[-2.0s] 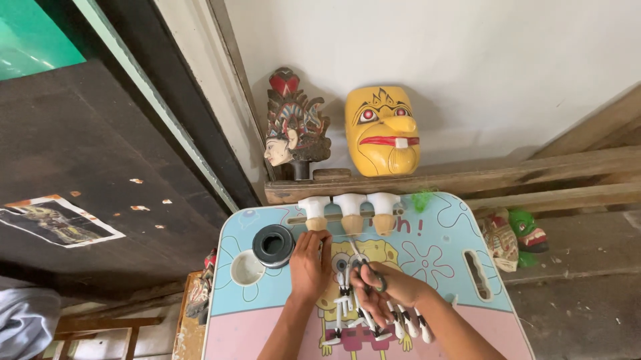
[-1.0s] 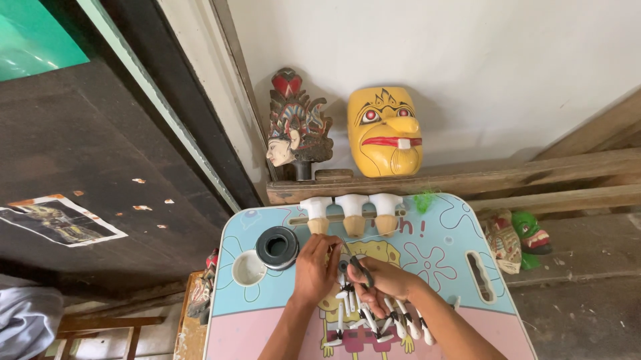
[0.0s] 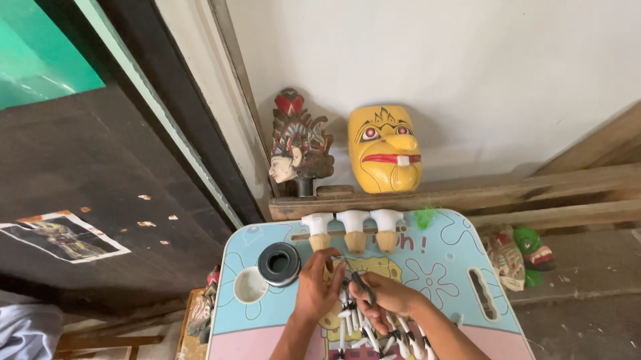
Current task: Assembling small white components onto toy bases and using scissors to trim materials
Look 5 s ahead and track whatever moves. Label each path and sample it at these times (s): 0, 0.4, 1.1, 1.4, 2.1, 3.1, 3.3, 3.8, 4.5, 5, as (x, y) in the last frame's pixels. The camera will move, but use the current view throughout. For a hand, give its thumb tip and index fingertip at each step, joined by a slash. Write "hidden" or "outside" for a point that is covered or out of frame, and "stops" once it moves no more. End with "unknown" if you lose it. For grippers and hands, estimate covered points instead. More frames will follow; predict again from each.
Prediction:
black-handled scissors: (359, 283) (358, 287) (360, 281) (360, 282) (359, 285) (355, 282) (355, 283) (364, 277) (383, 257) (395, 253)
left hand: (342, 265)/(338, 255) (339, 261)/(341, 260) (341, 262)/(322, 228) (340, 258)/(332, 233) (343, 273)/(324, 226) (340, 268)/(355, 268) (338, 270)/(354, 271) (341, 268)/(351, 259) (338, 259)/(343, 253) (334, 257)/(339, 256)
right hand: (346, 287)/(372, 312) (346, 286)/(369, 307) (349, 287)/(370, 306) (349, 288)/(376, 311) (349, 291)/(378, 315) (346, 290)/(373, 313) (343, 292)/(375, 317) (355, 282)/(372, 309) (363, 264)/(366, 258) (378, 258)/(384, 253)

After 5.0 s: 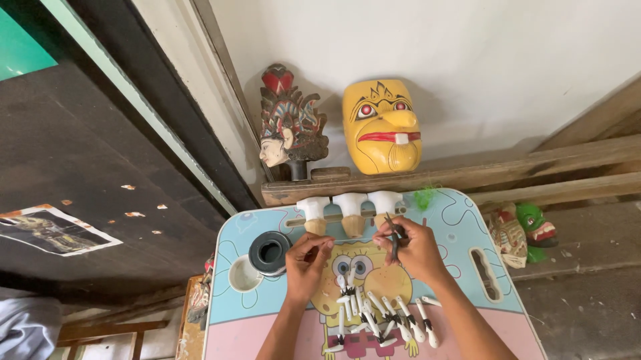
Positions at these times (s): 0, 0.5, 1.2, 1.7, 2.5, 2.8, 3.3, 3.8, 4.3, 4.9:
black-handled scissors: (394, 236) (403, 233) (406, 238) (398, 238) (400, 239) (382, 255) (368, 265) (359, 262) (361, 265) (421, 218)
dark thread spool: (270, 252) (267, 252) (266, 253) (266, 253) (256, 255) stops
left hand: (331, 243)/(335, 241) (327, 242)/(331, 241) (356, 264)/(346, 239) (332, 248)/(333, 243) (331, 247)/(318, 227) (378, 289)/(349, 226) (379, 291)/(349, 222) (369, 282)/(342, 218) (378, 288)/(346, 220) (315, 245)/(321, 231)
right hand: (376, 241)/(382, 236) (385, 235)/(393, 234) (381, 245)/(389, 241) (387, 245)/(390, 240) (380, 245)/(385, 243) (355, 266)/(359, 267) (348, 276)/(349, 272) (365, 280)/(346, 257) (363, 281)/(346, 264) (420, 228)/(422, 217)

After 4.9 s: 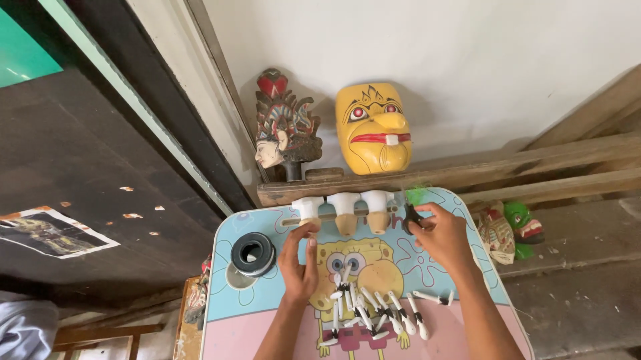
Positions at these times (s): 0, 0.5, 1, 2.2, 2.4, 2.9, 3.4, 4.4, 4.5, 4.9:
black-handled scissors: (411, 214) (404, 228) stops
white and black puppet arm: (440, 299) (440, 299) (440, 299) (440, 299) (440, 299) (440, 299) (440, 299) (401, 277) (397, 282) hidden
bunch of white and black puppet arms: (372, 311) (372, 311) (372, 311) (372, 311) (372, 311) (371, 308) (369, 302) (364, 281) stops
left hand: (310, 241)/(316, 228) (309, 236)/(319, 232) (318, 241)/(324, 234) (347, 253)/(350, 246) (342, 249)/(346, 240) (336, 243)/(340, 234) (329, 237)/(335, 232) (338, 243)/(343, 239) (344, 246)/(349, 241) (350, 251)/(355, 243)
right hand: (411, 225)/(413, 215) (410, 239)/(410, 231) (410, 258)/(402, 252) (362, 251)/(356, 242) (356, 230)/(352, 233) (340, 341)/(354, 336) unknown

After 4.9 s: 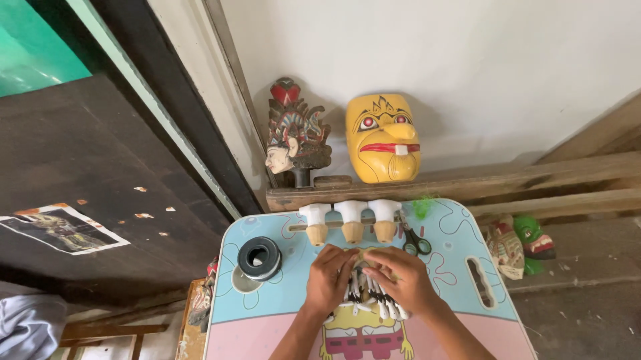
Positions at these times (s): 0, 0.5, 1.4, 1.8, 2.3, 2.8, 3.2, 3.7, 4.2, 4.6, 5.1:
white and black puppet arm: hidden hidden hidden hidden (373, 280) (370, 281) (373, 278) (370, 272) (370, 271) (368, 267) (367, 263)
right hand: (366, 270)/(366, 254) (371, 259)/(371, 252) (364, 266)/(366, 261) (370, 262)/(370, 259) (368, 280)/(363, 266) (363, 283)/(364, 273) (370, 271)/(367, 259) stops

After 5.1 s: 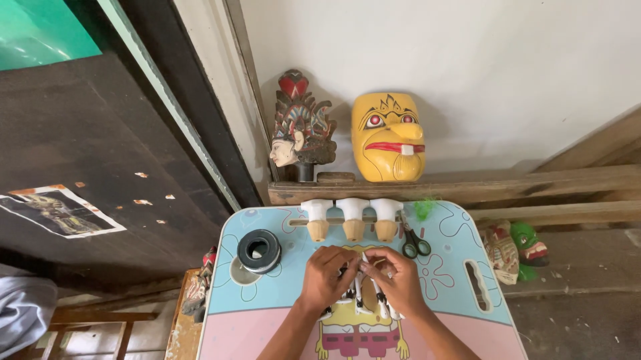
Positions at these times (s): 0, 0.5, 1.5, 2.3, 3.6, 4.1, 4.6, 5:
piece of white thread: (360, 256) (360, 258) (361, 261) (367, 258) (369, 249) (339, 240) stops
white and black puppet arm: (367, 263) (367, 265) (365, 267) (366, 271) (357, 270) (343, 262) stops
left hand: (356, 261)/(357, 260) (357, 262)/(356, 261) (351, 259)/(361, 255) (353, 262)/(360, 256) (352, 255)/(351, 256) (337, 245)/(336, 246) stops
right hand: (362, 269)/(363, 258) (362, 269)/(362, 259) (362, 276)/(368, 253) (373, 261)/(371, 261) (386, 255)/(386, 250) (357, 283)/(347, 273) (379, 259)/(377, 257) (377, 254)/(374, 252)

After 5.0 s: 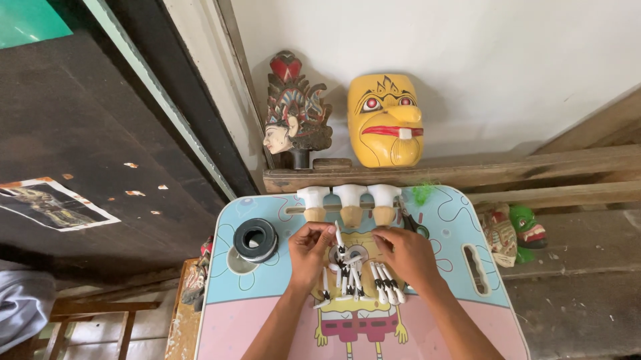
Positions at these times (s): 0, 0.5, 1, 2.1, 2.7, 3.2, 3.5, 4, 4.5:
piece of white thread: (335, 225) (338, 225) (336, 225) (333, 224) (347, 233) (339, 225) (338, 223) (338, 226) (367, 214)
white and black puppet arm: (340, 247) (342, 247) (340, 247) (339, 246) (351, 255) (345, 248) stops
left hand: (334, 226)/(335, 229) (335, 227)/(335, 232) (333, 226)/(334, 230) (332, 225)/(332, 229) (345, 236)/(344, 238) (337, 230)/(336, 234) stops
right hand: (375, 239)/(372, 236) (375, 240)/(374, 236) (380, 239)/(380, 235) (370, 250)/(364, 247) (373, 250)/(369, 243) (374, 245)/(369, 236) (372, 242)/(372, 239) (388, 236)/(385, 232) (390, 231)/(386, 224)

